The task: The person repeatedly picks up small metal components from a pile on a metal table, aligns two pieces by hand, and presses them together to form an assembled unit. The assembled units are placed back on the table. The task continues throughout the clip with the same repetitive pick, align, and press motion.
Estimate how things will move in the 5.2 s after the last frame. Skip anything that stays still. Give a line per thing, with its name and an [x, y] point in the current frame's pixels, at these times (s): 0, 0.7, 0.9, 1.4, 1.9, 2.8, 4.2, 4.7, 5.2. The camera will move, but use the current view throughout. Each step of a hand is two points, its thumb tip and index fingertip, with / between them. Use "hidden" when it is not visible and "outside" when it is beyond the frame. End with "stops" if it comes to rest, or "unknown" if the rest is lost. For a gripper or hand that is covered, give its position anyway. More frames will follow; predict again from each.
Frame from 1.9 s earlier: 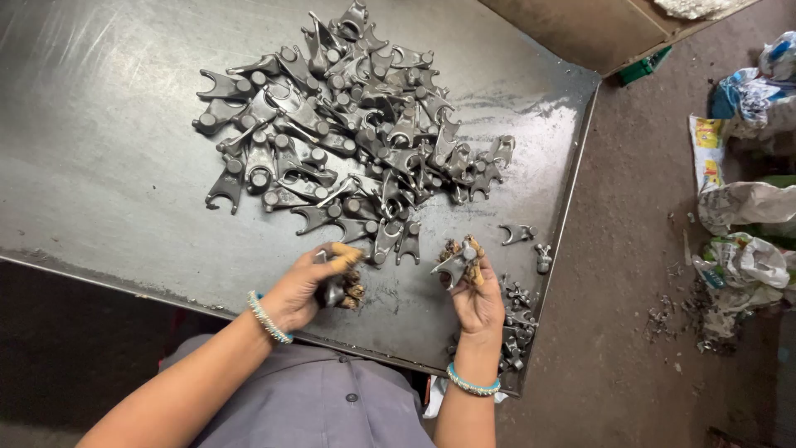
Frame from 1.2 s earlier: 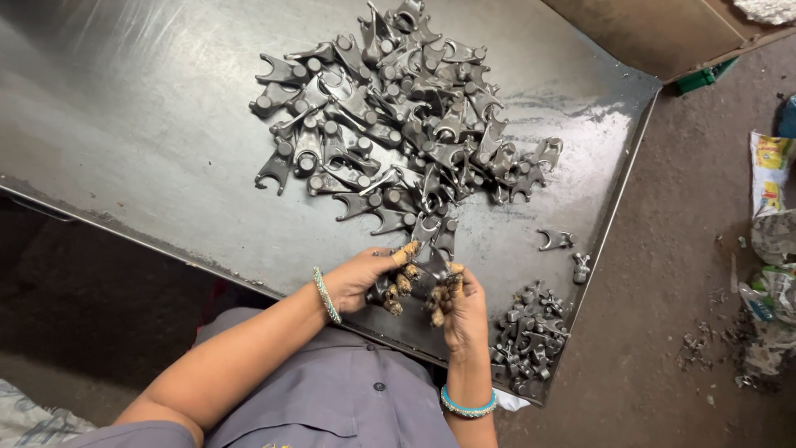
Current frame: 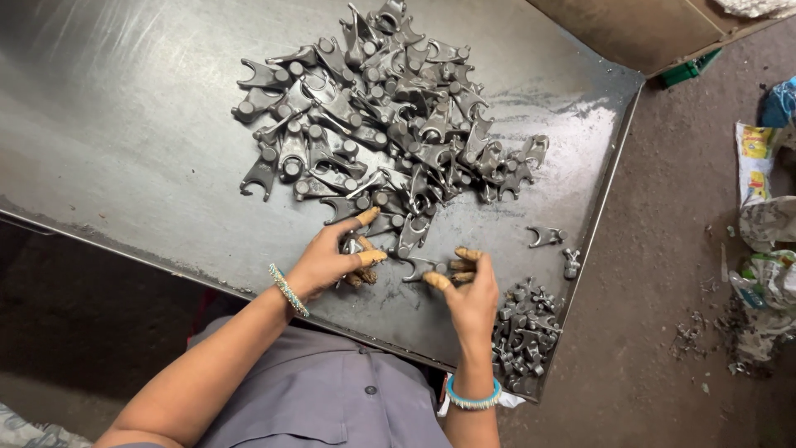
bunch of metal shift forks: [353, 259] [360, 263] [356, 264] [363, 267] [305, 162] [348, 267] [350, 256] [365, 270] [363, 276]
grey metal shift fork: [423, 268] [459, 280] [454, 282] [430, 278] [343, 124] hidden hidden hidden hidden
grey metal shift fork: [413, 233] [413, 233] [413, 233] [413, 233] [415, 232] [444, 273] [360, 243] hidden hidden
grey metal shift fork: hidden hidden hidden hidden hidden [421, 225] [440, 256] [433, 277] [429, 285]
left hand: [378, 258]/[378, 214] [382, 262]/[389, 225] [381, 259]/[389, 229] [391, 269]/[397, 253] [340, 128]/[339, 128] [374, 246]/[383, 243] [375, 255]/[379, 220] [392, 268]/[400, 245] [387, 265]/[391, 262]
right hand: [429, 277]/[461, 258] [467, 297]/[461, 277] [464, 295]/[455, 279] [442, 287]/[435, 277] [394, 254]/[430, 238] [451, 292]/[451, 275] [432, 264]/[458, 243] [450, 297]/[463, 263] [442, 299]/[455, 266]

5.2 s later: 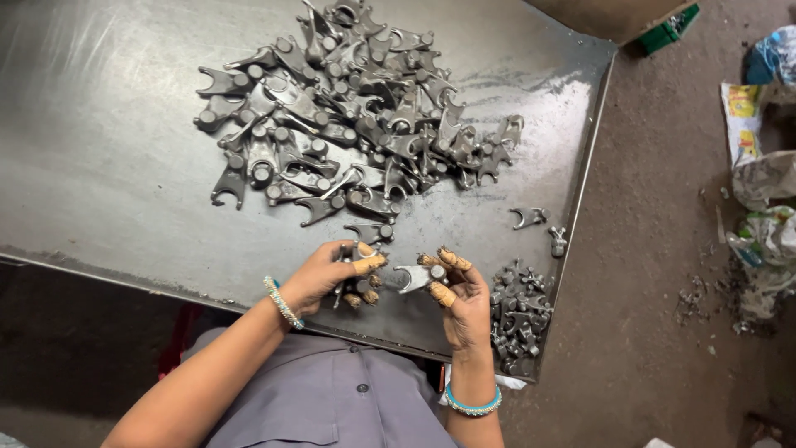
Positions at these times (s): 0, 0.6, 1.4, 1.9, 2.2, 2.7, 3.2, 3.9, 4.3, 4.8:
bunch of metal shift forks: [352, 274] [279, 234] [322, 248] [356, 264] [338, 264] [354, 266] [349, 268] [329, 259] [323, 262] [357, 278]
grey metal shift fork: [419, 276] [637, 360] hidden hidden hidden hidden hidden hidden hidden hidden
grey metal shift fork: [371, 233] [371, 233] [371, 233] [371, 233] [371, 233] [371, 233] [371, 233] [384, 238] [418, 260] [383, 268]
grey metal shift fork: [372, 204] [372, 204] [404, 226] [444, 257] [463, 258] [451, 257] [426, 255] [341, 249] [335, 253] hidden
left hand: [375, 261]/[379, 257] [305, 242]/[301, 197] [342, 260]/[325, 228] [371, 280]/[353, 235] [359, 255]/[365, 231] [372, 262]/[383, 246] [370, 256]/[384, 244] [326, 223]/[354, 217] [316, 233]/[346, 222] [376, 264]/[388, 253]
right hand: [434, 289]/[444, 255] [622, 339]/[647, 356] [415, 235]/[415, 220] [442, 268]/[465, 252] [476, 264]/[469, 249] [463, 262]/[456, 251] [442, 259]/[435, 249] [398, 252]/[417, 233] [433, 270]/[436, 252] [409, 274]/[405, 263]

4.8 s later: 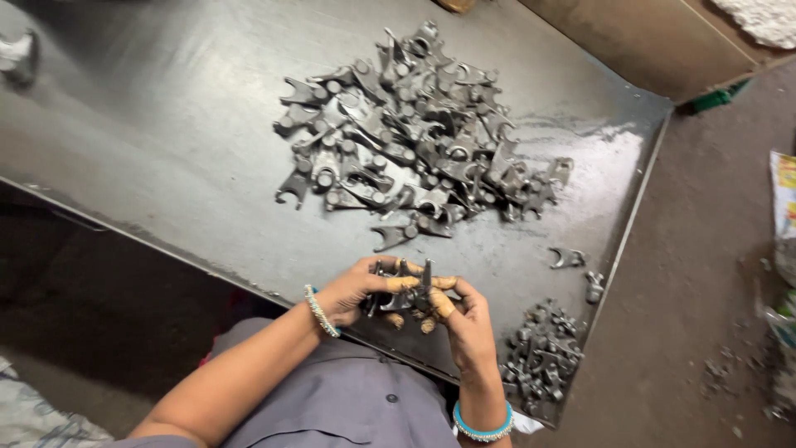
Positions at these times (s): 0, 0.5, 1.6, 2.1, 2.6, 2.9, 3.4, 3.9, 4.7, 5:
bunch of metal shift forks: [388, 292] [194, 179] [55, 87] stops
grey metal shift fork: [396, 233] [392, 237] [459, 281] [473, 283] [460, 279] [428, 281] stops
grey metal shift fork: [295, 183] [295, 183] [340, 219] [398, 264] [399, 283] [372, 269] [369, 269] [380, 280] stops
grey metal shift fork: hidden hidden [449, 236] [449, 236] [449, 236] [449, 236] [476, 285] [409, 276] [387, 275] [393, 275]
grey metal shift fork: hidden hidden hidden hidden hidden hidden [444, 231] [444, 231] [474, 280] [467, 280]
left hand: [409, 281]/[420, 273] [177, 141]/[204, 124] [348, 229]/[332, 189] [397, 270]/[390, 241] [395, 242]/[421, 265] [368, 231]/[388, 240] [367, 234]/[388, 242] [387, 244]/[417, 262] [363, 228]/[412, 261] [379, 243]/[408, 252]
right hand: [438, 297]/[435, 285] [403, 254]/[406, 222] [447, 303]/[474, 290] [493, 302]/[482, 295] [447, 292]/[460, 278] [435, 271]/[473, 263] [485, 303]/[486, 289] [450, 267]/[458, 246] [483, 294]/[478, 280] [478, 292]/[472, 280]

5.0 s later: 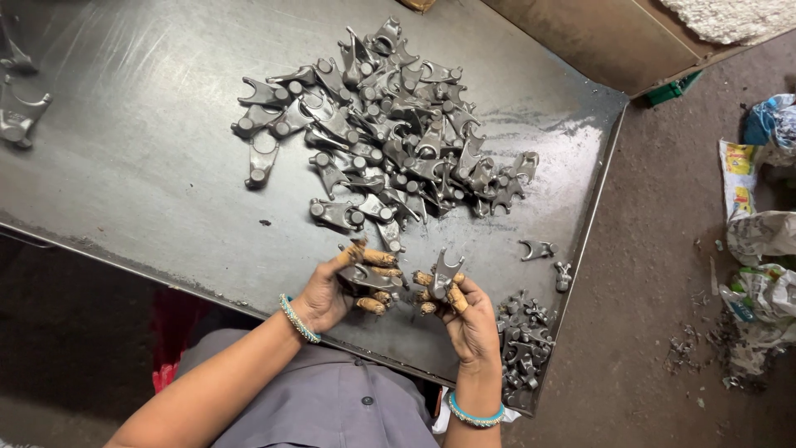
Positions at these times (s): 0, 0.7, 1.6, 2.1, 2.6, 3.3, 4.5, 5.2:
grey metal shift fork: [397, 282] [397, 282] [397, 282] [405, 298] [402, 291] [425, 301] [414, 292] [408, 275]
grey metal shift fork: [353, 284] [325, 271] [347, 289] [336, 286] hidden hidden hidden hidden
grey metal shift fork: [443, 276] [341, 261] hidden hidden hidden hidden hidden hidden
grey metal shift fork: [389, 235] [389, 235] [432, 276] [360, 274] hidden hidden hidden hidden
left hand: [352, 245]/[382, 252] [328, 238]/[344, 241] [364, 267]/[383, 261] [344, 266]/[351, 266] [12, 76]/outside [277, 157]/[297, 76] [391, 275]/[399, 273] [386, 260]/[393, 256]
right hand: [454, 288]/[448, 276] [382, 244]/[410, 226] [457, 282]/[443, 278] [418, 270]/[424, 268] [391, 293]/[409, 268] [413, 304]/[421, 282] [433, 298]/[440, 268] [421, 296]/[422, 285]

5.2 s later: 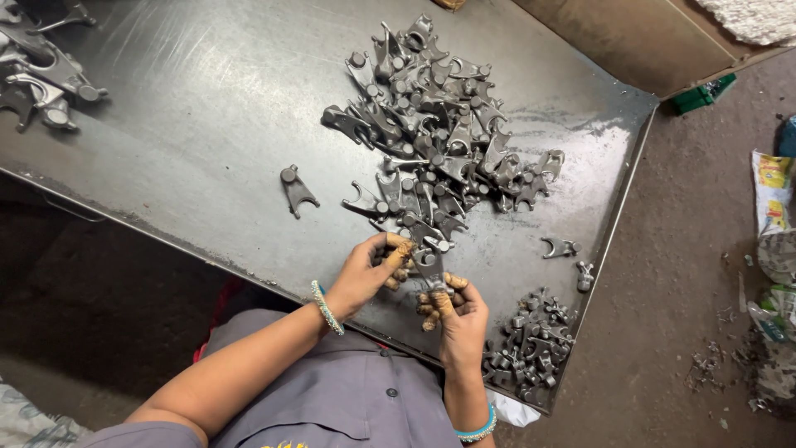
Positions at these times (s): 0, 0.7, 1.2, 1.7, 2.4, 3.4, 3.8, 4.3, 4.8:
grey metal shift fork: [429, 265] [424, 266] [353, 125] outside hidden hidden hidden hidden hidden
grey metal shift fork: hidden hidden hidden [404, 259] [427, 277] [429, 271] [384, 270] [371, 256] [358, 242]
grey metal shift fork: hidden hidden hidden hidden hidden hidden hidden [414, 276] [447, 278]
left hand: [406, 251]/[413, 248] [405, 255]/[411, 251] [357, 101]/[348, 116] outside [400, 254]/[413, 251] [405, 264]/[410, 263] [373, 232]/[397, 244] [383, 232]/[364, 184] [390, 246]/[379, 224]
right hand: [439, 290]/[441, 279] [425, 284]/[424, 276] [408, 271]/[403, 250] [407, 271]/[401, 256] [445, 290]/[460, 254] [429, 293]/[437, 282] [410, 296]/[424, 271] [419, 291]/[434, 273] [457, 292]/[450, 281]

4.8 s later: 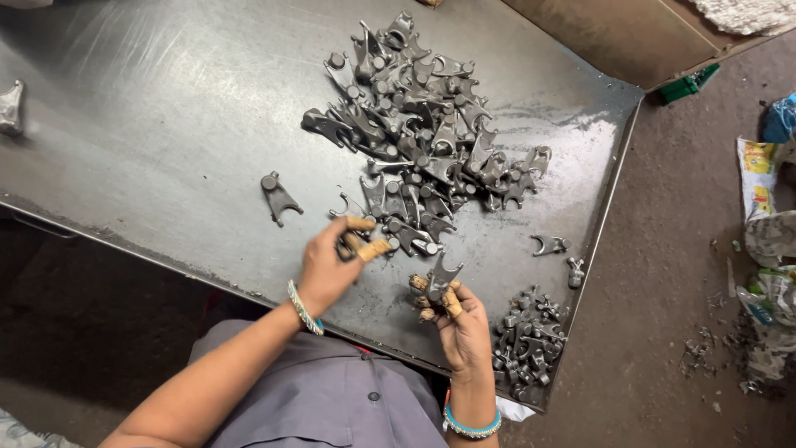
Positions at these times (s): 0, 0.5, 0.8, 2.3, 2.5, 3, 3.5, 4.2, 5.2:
grey metal shift fork: [347, 246] [341, 269] [343, 272] [274, 3] [296, 99] [358, 294] [361, 295] [317, 258] [339, 270]
grey metal shift fork: [439, 279] [361, 253] [360, 249] hidden hidden hidden hidden hidden hidden
grey metal shift fork: hidden [424, 259] [437, 284] outside hidden hidden hidden hidden hidden
grey metal shift fork: hidden hidden hidden hidden [433, 246] [415, 279] [411, 268] [332, 242] [354, 257]
grey metal shift fork: hidden hidden hidden hidden hidden hidden hidden [416, 268] [452, 286]
left hand: [380, 249]/[368, 227] [342, 221]/[381, 234] [336, 223]/[373, 227] outside [314, 41]/[331, 37] [393, 262]/[397, 271] [395, 252]/[402, 271] [337, 207]/[349, 216] [342, 214]/[374, 221]
right hand: [449, 292]/[442, 281] [417, 273]/[436, 261] [433, 296]/[449, 288] [422, 242]/[427, 212] [425, 252]/[436, 227] [435, 290]/[449, 257] [432, 278]/[426, 269] [406, 273]/[415, 253] [466, 294]/[475, 265]

